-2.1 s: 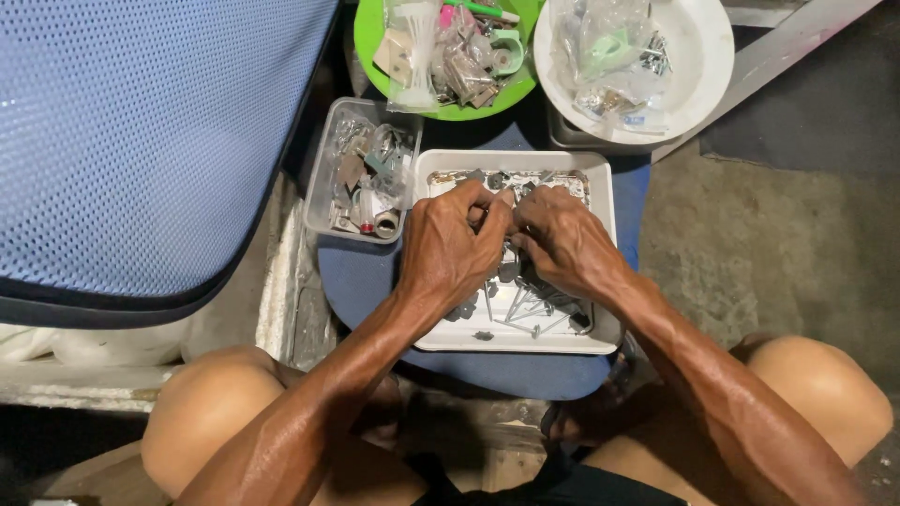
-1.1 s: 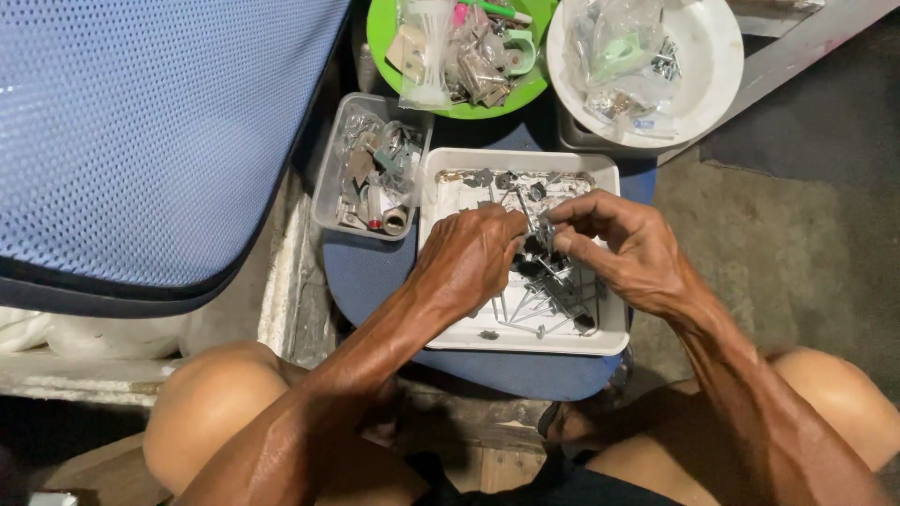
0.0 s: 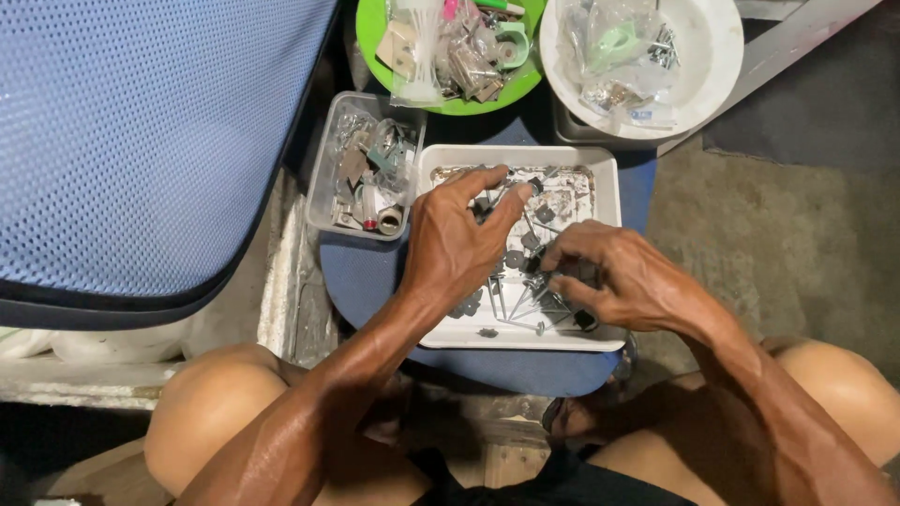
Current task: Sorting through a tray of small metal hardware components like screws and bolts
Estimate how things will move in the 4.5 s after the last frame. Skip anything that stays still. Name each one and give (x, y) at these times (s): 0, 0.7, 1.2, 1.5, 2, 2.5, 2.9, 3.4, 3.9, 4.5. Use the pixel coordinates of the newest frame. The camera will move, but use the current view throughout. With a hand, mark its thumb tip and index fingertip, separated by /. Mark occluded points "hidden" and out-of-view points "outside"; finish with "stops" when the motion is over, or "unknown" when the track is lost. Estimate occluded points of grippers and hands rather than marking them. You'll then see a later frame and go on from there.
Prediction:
silver roofing nail: hidden (519, 233) (551, 248) (542, 234) (553, 248) hidden hidden hidden hidden hidden
left hand: (526, 186)/(506, 171) (487, 221)/(490, 198) (535, 245)/(537, 253) (538, 242)/(531, 238) (520, 225)/(528, 222) (493, 170)/(512, 154) (496, 197)/(515, 192) (476, 242)/(490, 233) (463, 249)/(466, 240) (496, 227)/(503, 226)
right hand: (558, 280)/(550, 273) (535, 239)/(526, 225) (555, 259)/(552, 243) (546, 246)/(549, 221) (576, 256)/(574, 251) (533, 324)/(512, 307) (523, 296)/(501, 274) (547, 273)/(548, 265) (563, 258)/(543, 245) (542, 255)/(535, 242)

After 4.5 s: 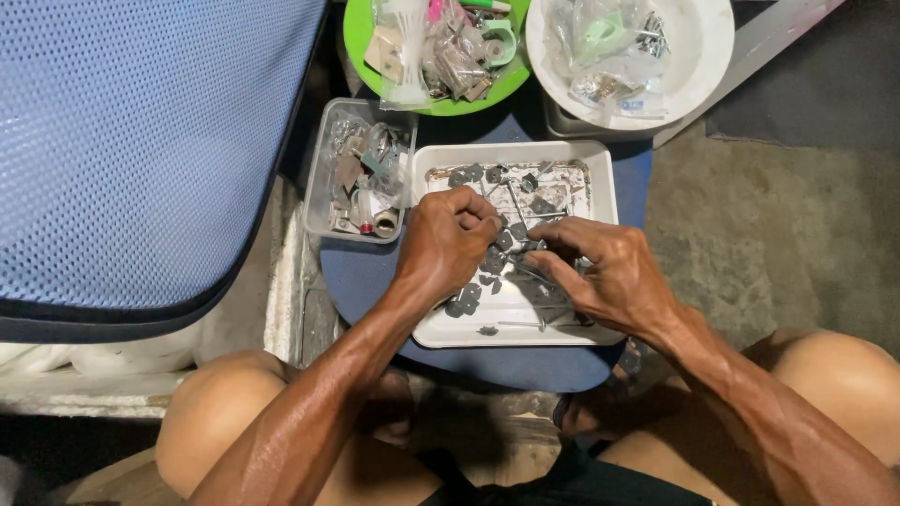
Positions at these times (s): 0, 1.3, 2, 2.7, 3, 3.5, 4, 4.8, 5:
silver roofing nail: hidden hidden (573, 228) (531, 224) (540, 217) hidden hidden hidden hidden
left hand: (489, 226)/(496, 225) (495, 235)/(501, 229) (515, 237)/(520, 229) (514, 223)/(522, 216) (507, 230)/(523, 222) (487, 269)/(496, 266) (499, 236)/(508, 225) (523, 240)/(537, 229) (523, 243)/(544, 232)
right hand: (534, 251)/(527, 239) (545, 231)/(552, 221) (569, 238)/(565, 225) (539, 231)/(518, 208) (553, 222)/(558, 210) (551, 305)/(548, 281) (546, 269)/(554, 261) (541, 242)/(532, 223) (551, 241)/(557, 226)

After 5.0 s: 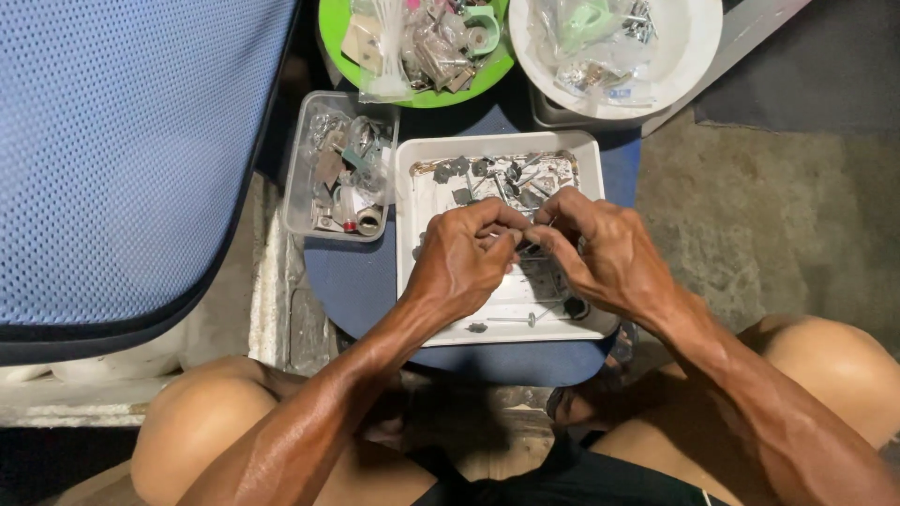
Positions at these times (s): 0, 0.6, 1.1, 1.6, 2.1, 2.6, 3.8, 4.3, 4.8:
silver roofing nail: hidden hidden (538, 226) (529, 235) (518, 244) (522, 241) (552, 216) hidden hidden
left hand: (507, 238)/(529, 227) (458, 248)/(469, 233) (445, 213)/(457, 201) (478, 211)/(490, 216) (448, 220)/(456, 207) (452, 180)/(462, 179) (535, 223)/(552, 209) (513, 236)/(514, 246) (561, 303)/(563, 293)
right hand: (536, 235)/(542, 220) (546, 254)/(539, 247) (550, 219)/(552, 225) (549, 225)/(540, 220) (536, 250)/(528, 254) (544, 254)/(538, 253) (564, 212)/(556, 208) (573, 297)/(560, 288) (598, 240)/(600, 226)

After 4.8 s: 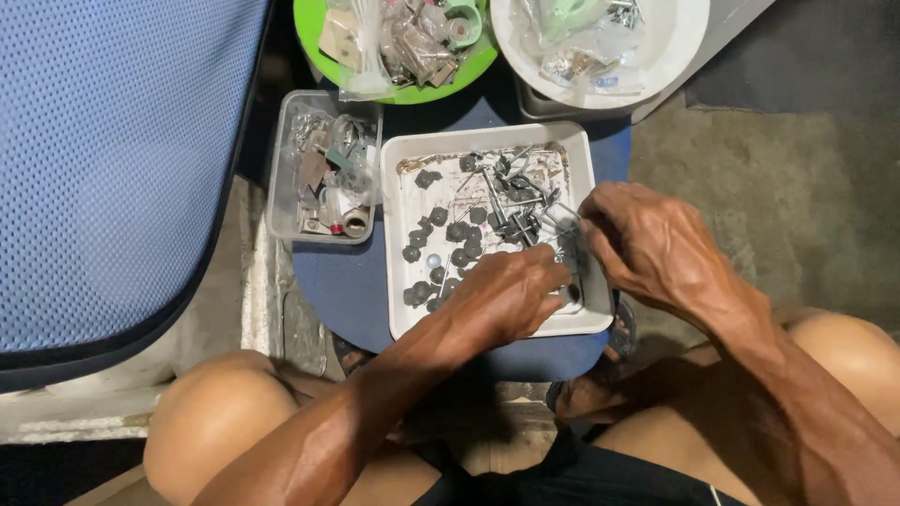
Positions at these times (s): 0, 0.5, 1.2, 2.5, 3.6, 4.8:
left hand: (557, 300)/(558, 290) (556, 269)/(561, 262) (537, 229)/(548, 224) (447, 239)/(456, 232) (506, 224)/(514, 225) (518, 229)/(528, 224)
right hand: (592, 235)/(594, 221) (576, 216)/(576, 218) (553, 250)/(559, 253) (554, 273)/(553, 267) (535, 254)/(546, 257) (534, 246)/(530, 221)

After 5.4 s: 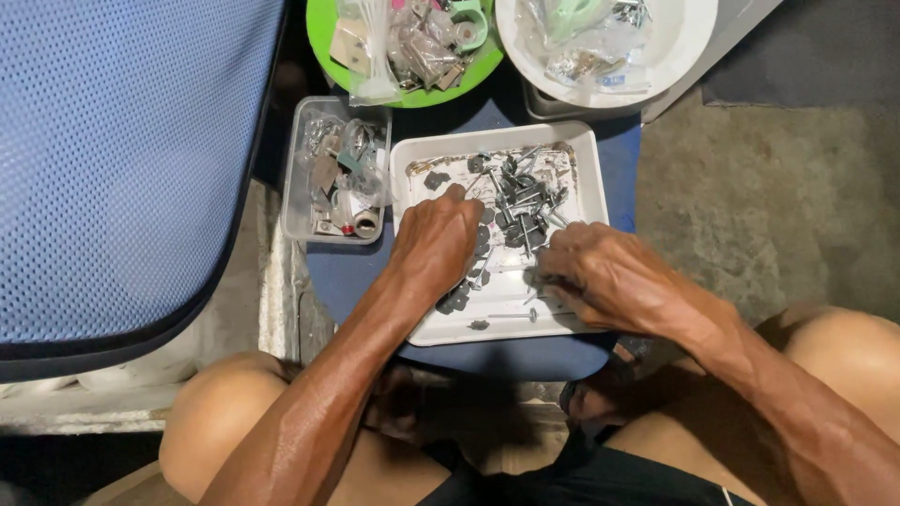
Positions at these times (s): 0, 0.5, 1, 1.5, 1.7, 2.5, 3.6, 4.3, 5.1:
silver roofing nail: hidden (531, 245) (525, 227) (524, 230) (532, 235) hidden hidden hidden hidden
dark rubber washer: hidden hidden (501, 207) (515, 225) (525, 233) hidden hidden hidden hidden
left hand: (454, 238)/(469, 231) (471, 215)/(470, 220) (494, 212)/(495, 211) (503, 224)/(511, 218) (519, 234)/(532, 228) (480, 224)/(481, 224) (519, 219)/(525, 206) (518, 215)/(517, 208) (525, 231)/(541, 222)
right hand: (557, 286)/(547, 281) (550, 256)/(551, 250) (538, 240)/(530, 238) (537, 238)/(534, 225) (537, 233)/(537, 198) (588, 279)/(576, 266) (561, 228)/(556, 244) (555, 233)/(560, 247) (544, 227)/(543, 219)

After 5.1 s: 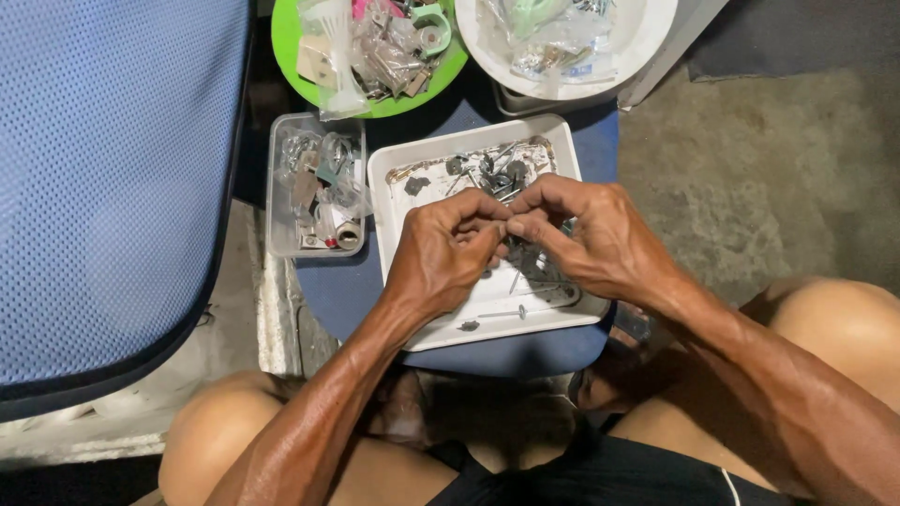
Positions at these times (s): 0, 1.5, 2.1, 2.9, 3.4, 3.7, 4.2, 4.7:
silver roofing nail: hidden (503, 248) (500, 223) hidden hidden hidden hidden hidden
silver roofing nail: hidden hidden hidden hidden hidden (486, 263) (492, 242) (483, 268)
left hand: (498, 230)/(513, 219) (486, 243)/(490, 239) (482, 221)/(490, 212) (437, 300)/(439, 298) (440, 298)/(436, 304) (453, 267)/(455, 264) (456, 254)/(461, 244) (443, 312)/(437, 310)
right hand: (515, 224)/(514, 216) (515, 260)/(526, 258) (506, 240)/(494, 199) (517, 262)/(504, 266) (509, 259)/(510, 255) (503, 276)/(509, 270) (509, 248)/(512, 250) (509, 274)/(504, 272)

